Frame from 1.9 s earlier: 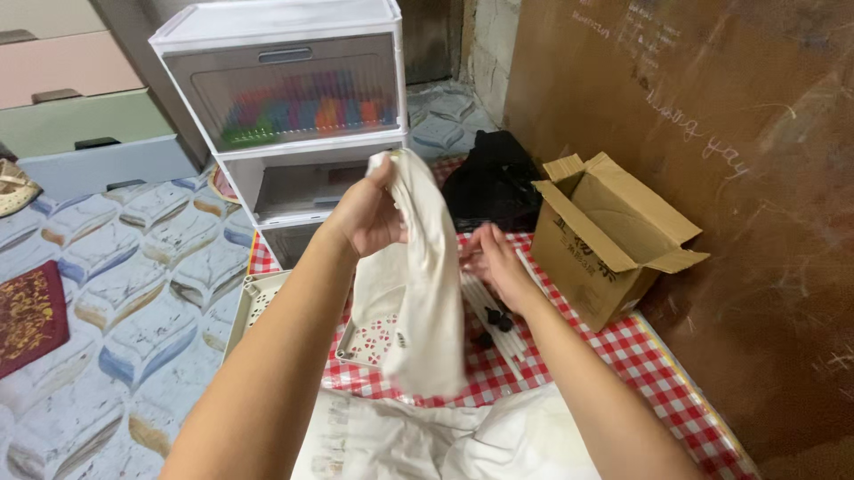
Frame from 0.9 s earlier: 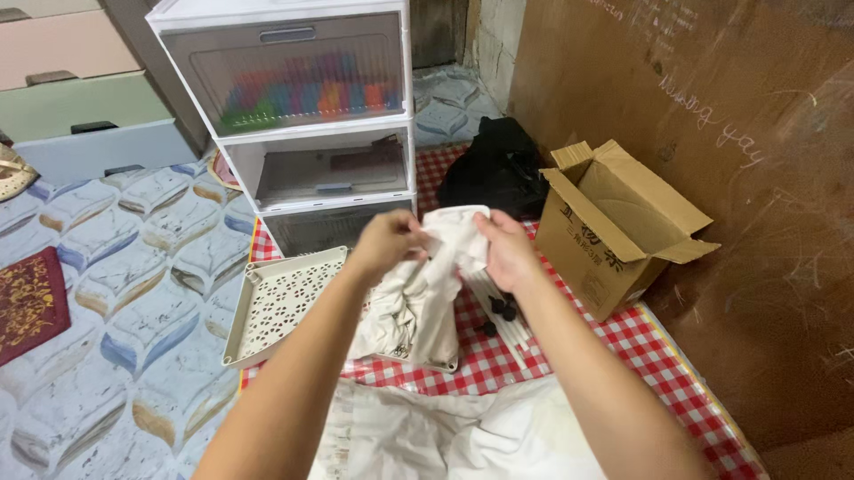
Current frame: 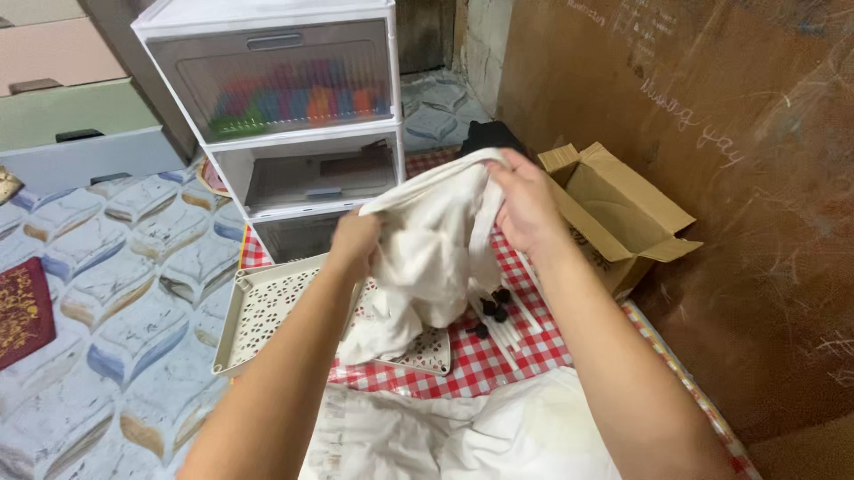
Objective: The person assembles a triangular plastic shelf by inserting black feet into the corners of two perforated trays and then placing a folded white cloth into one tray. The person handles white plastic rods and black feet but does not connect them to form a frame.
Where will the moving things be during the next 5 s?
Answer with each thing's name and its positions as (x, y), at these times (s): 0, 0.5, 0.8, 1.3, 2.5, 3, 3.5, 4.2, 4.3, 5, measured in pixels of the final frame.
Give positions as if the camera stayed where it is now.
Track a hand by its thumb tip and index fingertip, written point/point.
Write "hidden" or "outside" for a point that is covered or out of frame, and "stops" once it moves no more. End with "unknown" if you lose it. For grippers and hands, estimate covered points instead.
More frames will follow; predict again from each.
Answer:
white cloth with bee prints: (427, 247) (437, 278) (464, 255) (459, 255) (446, 267) (435, 291) (510, 280) (467, 275) (451, 274) (464, 251)
left hand: (383, 216)/(396, 213) (392, 244)/(387, 209) (417, 249)/(430, 271) (407, 194)/(444, 189) (404, 330)/(395, 323) (333, 318)/(323, 307) (425, 275)/(420, 250) (361, 273)/(356, 269) (341, 256)/(334, 256) (314, 263)/(322, 247)
right hand: (489, 159)/(478, 153) (507, 195)/(488, 197) (488, 177)/(468, 175) (513, 254)/(510, 261) (539, 167)/(523, 170) (540, 195)/(531, 196) (554, 156)/(545, 181) (576, 193)/(579, 187) (575, 216)/(585, 213) (613, 190)/(605, 149)

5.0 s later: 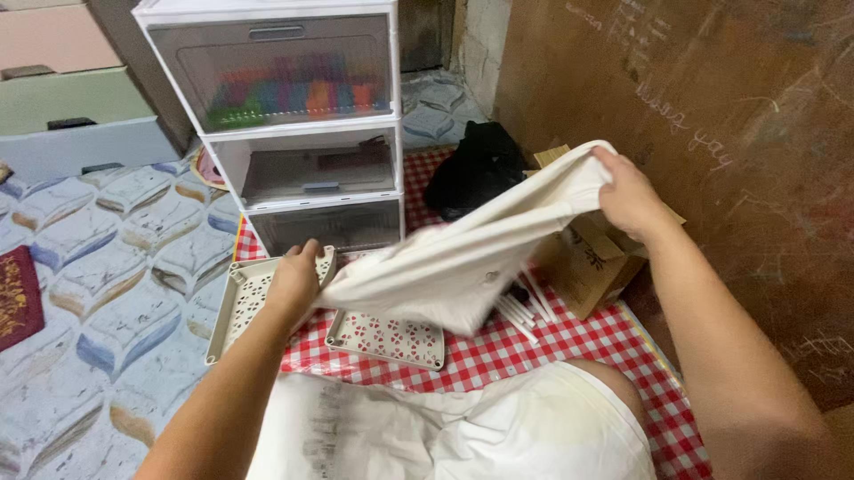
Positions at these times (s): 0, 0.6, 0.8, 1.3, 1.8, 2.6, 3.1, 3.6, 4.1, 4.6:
white cloth with bee prints: (460, 253) (486, 251) (456, 221) (430, 259) (432, 276) (464, 247) (437, 279) (415, 286) (428, 288) (450, 283)
beige perforated corner tray: (387, 333) (387, 333) (387, 333) (387, 333) (387, 333) (387, 333) (387, 333) (387, 333) (387, 333) (389, 269)
left hand: (311, 263)/(320, 247) (376, 292)/(385, 285) (280, 198)/(281, 202) (278, 187)/(284, 189) (415, 224)/(421, 213) (365, 307)/(376, 270) (398, 259)/(428, 262) (399, 264)/(400, 260) (388, 272)/(381, 277) (348, 332)/(330, 327)
right hand: (606, 195)/(599, 156) (628, 197)/(605, 156) (639, 193)/(619, 169) (580, 186)/(562, 175) (471, 208)/(456, 188) (513, 247)/(486, 243) (478, 270)/(455, 268) (430, 305)/(447, 255) (427, 294)/(440, 273) (449, 278)/(466, 274)

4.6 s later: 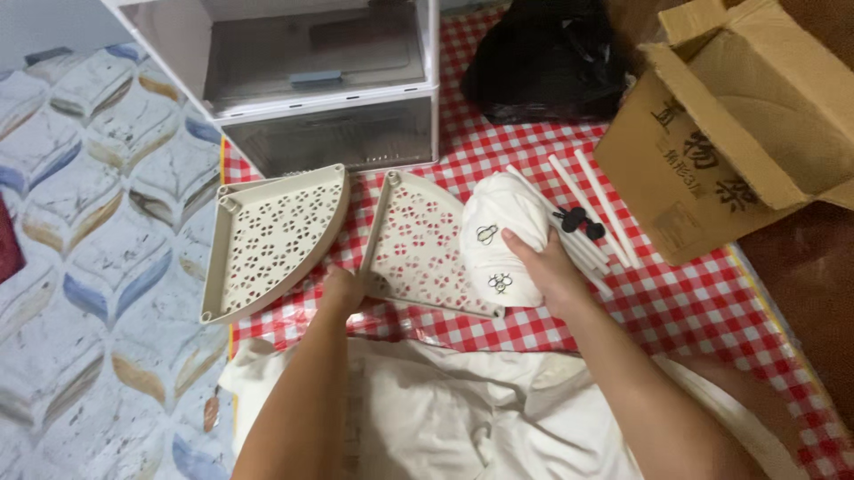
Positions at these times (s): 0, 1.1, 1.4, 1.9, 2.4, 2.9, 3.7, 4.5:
white cloth with bee prints: (503, 240) (432, 262) (488, 210) (475, 222) (452, 232) (456, 232) (514, 241) (506, 240)
beige perforated corner tray: (424, 249) (462, 281) (475, 281) (472, 275) (476, 274) (476, 248) (476, 245) (466, 218)
left hand: (362, 281)/(340, 273) (386, 261)/(393, 256) (396, 267)/(400, 259) (406, 271)/(400, 252) (407, 278)/(400, 250) (412, 280)/(405, 239) (414, 286)/(407, 242) (399, 271)/(390, 229)
right hand: (506, 237)/(526, 223) (474, 289)/(424, 265) (522, 245)/(490, 202) (510, 259)/(479, 208) (501, 257)/(452, 226) (492, 259)/(452, 223) (514, 236)/(545, 217) (506, 235)/(537, 216)

